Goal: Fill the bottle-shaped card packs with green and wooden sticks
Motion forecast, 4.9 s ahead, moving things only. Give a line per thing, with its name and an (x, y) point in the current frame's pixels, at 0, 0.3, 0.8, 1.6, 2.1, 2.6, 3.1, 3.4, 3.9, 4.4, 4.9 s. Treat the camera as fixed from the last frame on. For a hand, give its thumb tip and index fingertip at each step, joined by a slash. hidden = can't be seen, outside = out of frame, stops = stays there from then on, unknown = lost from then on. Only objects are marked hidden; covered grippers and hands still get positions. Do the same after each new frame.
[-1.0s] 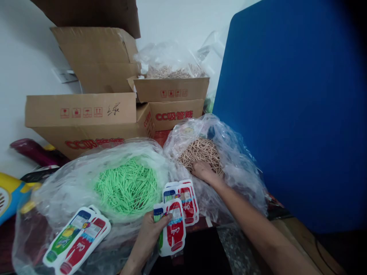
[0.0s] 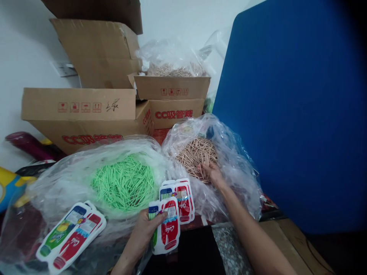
bottle-shaped card pack: (165, 225) (165, 226) (167, 226) (181, 223) (178, 224) (177, 223) (175, 207) (174, 200) (172, 196) (164, 207) (174, 209)
bunch of wooden sticks: hidden hidden (205, 169) (202, 172) (190, 186) (189, 189) (184, 181) (181, 192) (179, 187) (170, 197) hidden
left hand: (169, 213)/(170, 214) (169, 215)/(170, 217) (170, 215)/(170, 217) (184, 212)/(186, 209) (181, 213)/(181, 209) (178, 214)/(180, 212) (181, 201)/(182, 197) (180, 191)/(181, 190) (174, 193)/(169, 187) (167, 200)/(169, 195) (161, 210)/(158, 190)
right hand: (201, 164)/(202, 165) (202, 168)/(200, 168) (201, 169)/(200, 169) (204, 168)/(204, 166) (192, 182)/(191, 179) (191, 185)/(191, 181) (185, 179)/(181, 173) (184, 177)/(176, 176) (177, 196)/(174, 187) (170, 203)/(167, 197) (185, 201)/(188, 190)

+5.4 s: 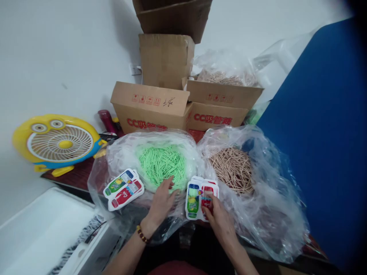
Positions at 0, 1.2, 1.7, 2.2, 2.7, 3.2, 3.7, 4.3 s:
bottle-shaped card pack: (123, 189) (123, 188) (126, 181) (137, 199) (139, 207) (138, 210) (140, 214) (139, 218)
left hand: (175, 190)/(174, 177) (120, 174)/(120, 175) (122, 170)/(124, 171) (129, 186)/(131, 187) (130, 193)/(134, 195) (129, 195)/(132, 198) (131, 199)/(134, 197) (132, 201)/(136, 196)
right hand: (207, 207)/(207, 195) (175, 165)/(172, 165) (173, 167)/(171, 165) (173, 167)/(170, 166) (168, 163)/(169, 165) (165, 163)/(168, 166) (161, 171)/(162, 177) (161, 180)/(162, 181)

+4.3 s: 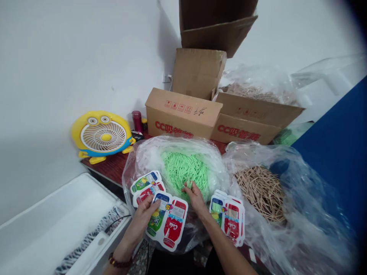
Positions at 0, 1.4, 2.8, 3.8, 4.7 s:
bottle-shaped card pack: (167, 220) (177, 232) (187, 233) (186, 217) (200, 199)
bunch of green sticks: (189, 184) (198, 182) hidden (183, 198) (192, 192)
left hand: (163, 201)/(165, 197) (175, 206)/(170, 211) (183, 205)/(179, 216) (185, 193)/(184, 198) (189, 188)/(189, 195)
right hand: (186, 186)/(186, 187) (201, 176)/(199, 176) unknown

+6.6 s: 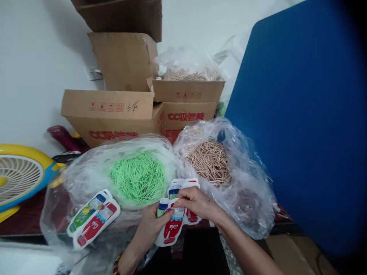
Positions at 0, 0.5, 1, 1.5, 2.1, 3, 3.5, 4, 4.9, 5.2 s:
bottle-shaped card pack: (169, 222) (178, 218) (177, 223) (174, 222) (172, 222) (169, 224) (171, 223) (170, 224) (181, 220) (186, 224)
bunch of wooden sticks: hidden hidden hidden hidden hidden hidden (223, 166) (222, 167) (222, 169) (202, 183)
left hand: (175, 211)/(173, 213) (182, 209)/(182, 209) (181, 212)/(180, 213) (177, 209)/(176, 210) (176, 210)/(175, 210) (173, 211)/(172, 211) (174, 210)/(173, 209) (174, 211)/(173, 211) (185, 208)/(185, 209) (189, 211)/(190, 211)
right hand: (174, 205)/(182, 209) (182, 201)/(186, 206) (219, 172)/(220, 173) (212, 182)/(216, 179) (207, 177)/(211, 176) (211, 172)/(211, 172) (222, 163)/(218, 165) unknown

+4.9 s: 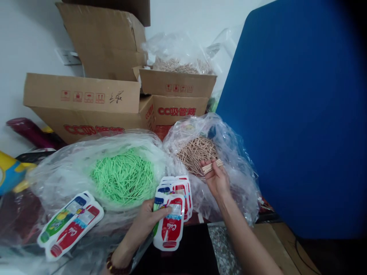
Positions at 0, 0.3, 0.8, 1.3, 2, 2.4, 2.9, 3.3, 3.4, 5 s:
bottle-shaped card pack: (169, 221) (174, 225) (172, 223) (166, 214) (162, 209) (159, 222) (160, 219) (162, 219) (162, 220) (175, 209)
stack of filled card packs: (176, 193) (176, 193) (176, 193) (176, 193) (176, 193) (176, 193) (176, 193) (176, 193) (176, 193) (174, 207)
bunch of wooden sticks: (212, 166) (191, 182) (188, 187) (172, 205) (170, 199) (167, 208) (168, 208) (171, 208) (172, 209) hidden
left hand: (174, 208)/(174, 209) (178, 212)/(179, 211) (175, 209)/(175, 207) (169, 199)/(170, 198) (160, 200)/(157, 192) (161, 209)/(163, 206) (159, 205)/(158, 203) (160, 209)/(159, 203) (161, 209)/(159, 203) (167, 207)/(157, 182)
right hand: (214, 162)/(213, 162) (194, 176)/(192, 175) (185, 187)/(183, 184) (175, 195)/(169, 182) (165, 206)/(166, 197) (164, 219)/(163, 203) (167, 217)/(167, 207) (171, 216)/(169, 206) (171, 217)/(169, 206) (178, 203)/(184, 192)

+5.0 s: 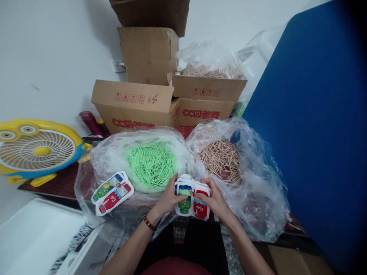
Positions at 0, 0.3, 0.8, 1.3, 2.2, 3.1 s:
stack of filled card packs: (193, 196) (194, 203) (202, 201) (205, 201) (141, 223) hidden
left hand: (186, 196)/(178, 174) (188, 207)/(184, 188) (196, 207)/(193, 190) (198, 207)/(194, 192) (117, 237)/(136, 226) unknown
right hand: (197, 194)/(202, 186) (195, 213)/(198, 197) (206, 211)/(209, 198) (206, 208)/(205, 199) (163, 219)/(151, 209) (115, 263)/(104, 269)

